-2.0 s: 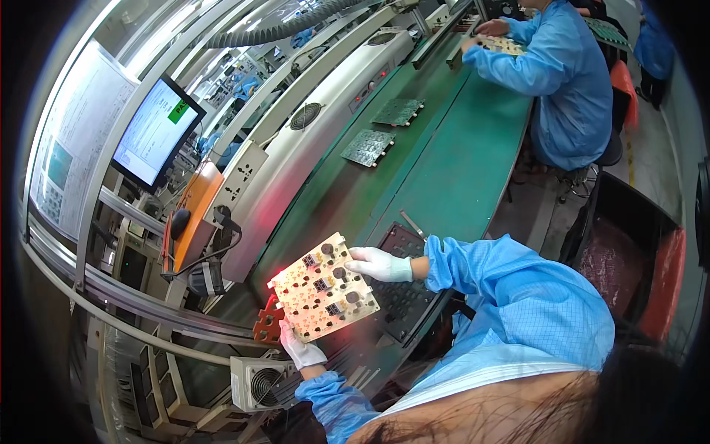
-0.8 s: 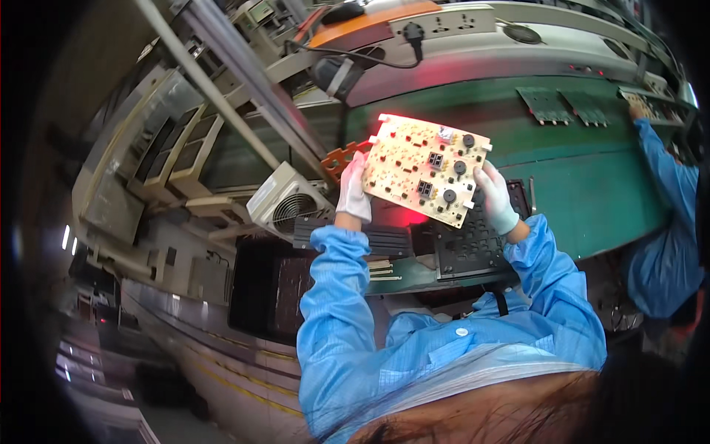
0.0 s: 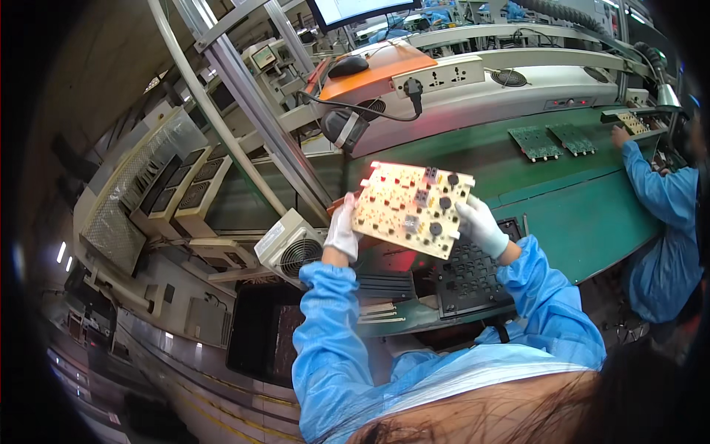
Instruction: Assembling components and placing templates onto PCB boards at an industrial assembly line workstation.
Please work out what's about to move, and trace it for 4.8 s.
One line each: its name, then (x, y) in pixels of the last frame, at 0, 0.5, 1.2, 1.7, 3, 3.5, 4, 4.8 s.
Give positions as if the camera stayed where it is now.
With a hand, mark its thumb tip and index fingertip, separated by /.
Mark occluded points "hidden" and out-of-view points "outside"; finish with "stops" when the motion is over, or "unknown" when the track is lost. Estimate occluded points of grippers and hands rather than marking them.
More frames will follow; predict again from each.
cream and green circuit board: (413, 209) (389, 246) (382, 267) (372, 253) (376, 283) (372, 317) (443, 197) (487, 166)
left hand: (349, 193)/(367, 197) (341, 255)/(336, 246) (336, 272)/(330, 271) (333, 255)/(318, 237) (323, 256)/(327, 274) (326, 309)/(326, 311) (350, 286)/(372, 263) (242, 403)/(321, 402)
right hand: (457, 204)/(447, 195) (429, 257)/(423, 245) (422, 274)/(421, 271) (416, 248)/(416, 243) (418, 284)/(417, 293) (409, 305)/(414, 311) (477, 206)/(472, 195) (491, 184)/(494, 169)

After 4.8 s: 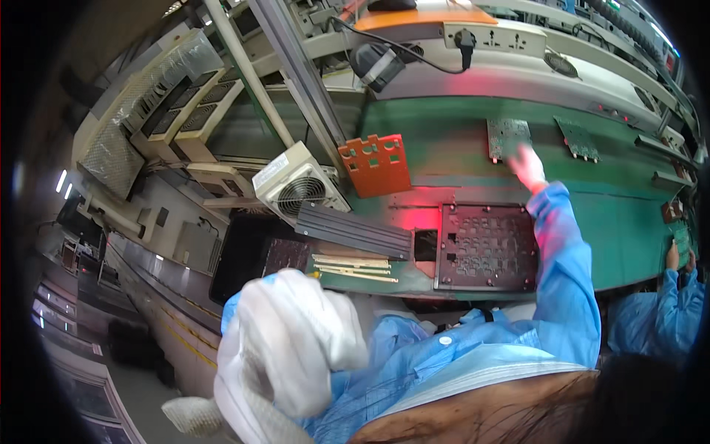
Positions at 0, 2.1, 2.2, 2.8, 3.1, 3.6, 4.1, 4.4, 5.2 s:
left hand: (209, 419)/(305, 426) (446, 263)/(441, 244) stops
right hand: (512, 162)/(518, 148) (522, 253)/(535, 230) stops

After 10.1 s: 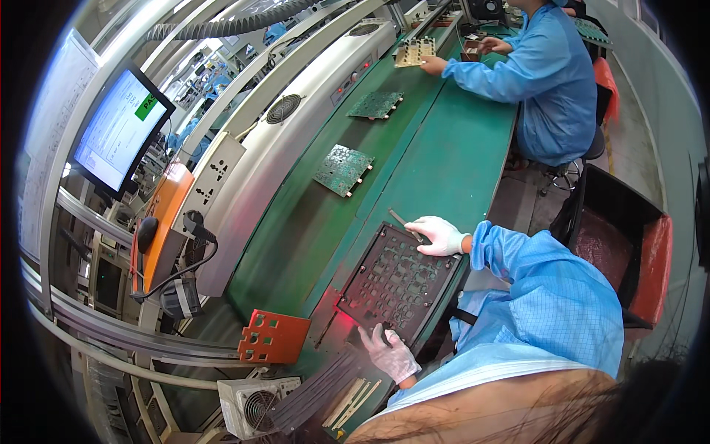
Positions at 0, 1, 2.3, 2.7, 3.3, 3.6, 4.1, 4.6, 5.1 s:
left hand: (390, 333)/(379, 327) (391, 332)/(380, 327) (393, 327)/(384, 322) (389, 327)/(378, 321) (388, 328)/(372, 324) (381, 335)/(362, 330) (454, 319)/(443, 314) (483, 321)/(483, 318) (417, 373)/(412, 379)

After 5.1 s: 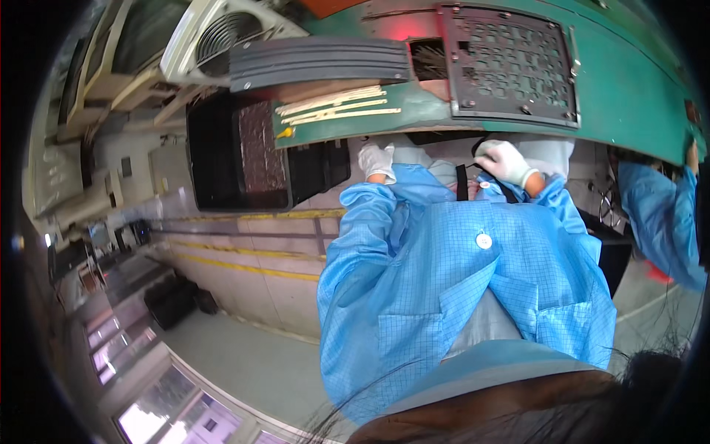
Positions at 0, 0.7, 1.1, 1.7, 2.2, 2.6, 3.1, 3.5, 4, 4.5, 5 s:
left hand: (398, 143)/(387, 142) (390, 184)/(387, 186) (393, 163)/(391, 164) (402, 182)/(398, 171) (403, 171)/(400, 167) (453, 106)/(445, 83) (459, 83)/(443, 58) (462, 85)/(445, 61) (460, 84)/(442, 60) (451, 74)/(429, 55) (455, 74)/(438, 60)
right hand: (482, 162)/(483, 157) (409, 170)/(398, 163) (414, 172)/(414, 171) (414, 185)/(412, 175) (491, 132)/(488, 127) (563, 77)/(575, 59) (568, 81)/(574, 60) (579, 93)/(587, 72) (567, 82)/(572, 58) (564, 77)/(568, 54) (561, 65)/(564, 47)

